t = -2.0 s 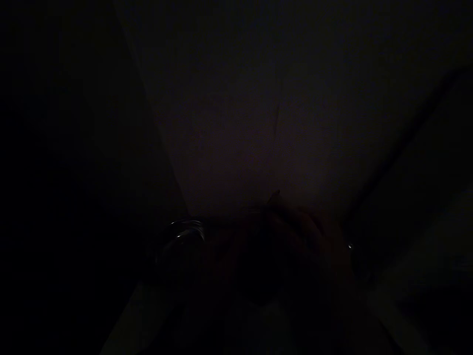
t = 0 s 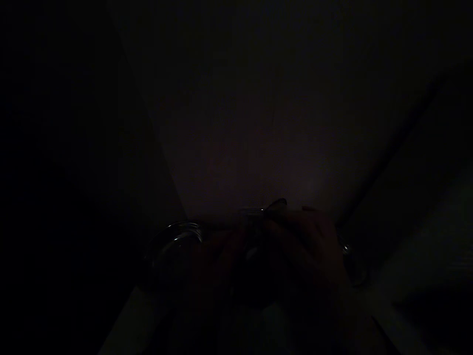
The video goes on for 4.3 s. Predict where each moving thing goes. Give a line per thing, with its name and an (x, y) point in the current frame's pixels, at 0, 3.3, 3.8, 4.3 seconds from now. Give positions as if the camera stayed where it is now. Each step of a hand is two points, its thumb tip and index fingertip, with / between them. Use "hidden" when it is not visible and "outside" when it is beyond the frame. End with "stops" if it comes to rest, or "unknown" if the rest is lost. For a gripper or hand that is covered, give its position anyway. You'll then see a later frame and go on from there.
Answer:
steel bowl: (257, 258) (257, 260) (253, 284) (250, 279)
dark cloth: (282, 227) (278, 250) (282, 267) (278, 264)
left hand: (239, 229)/(246, 239) (220, 223)/(228, 218) (214, 254)/(222, 244) (208, 267)/(217, 254)
right hand: (271, 241)/(262, 222) (290, 263)/(283, 229) (293, 264)/(281, 238) (291, 266)/(281, 240)

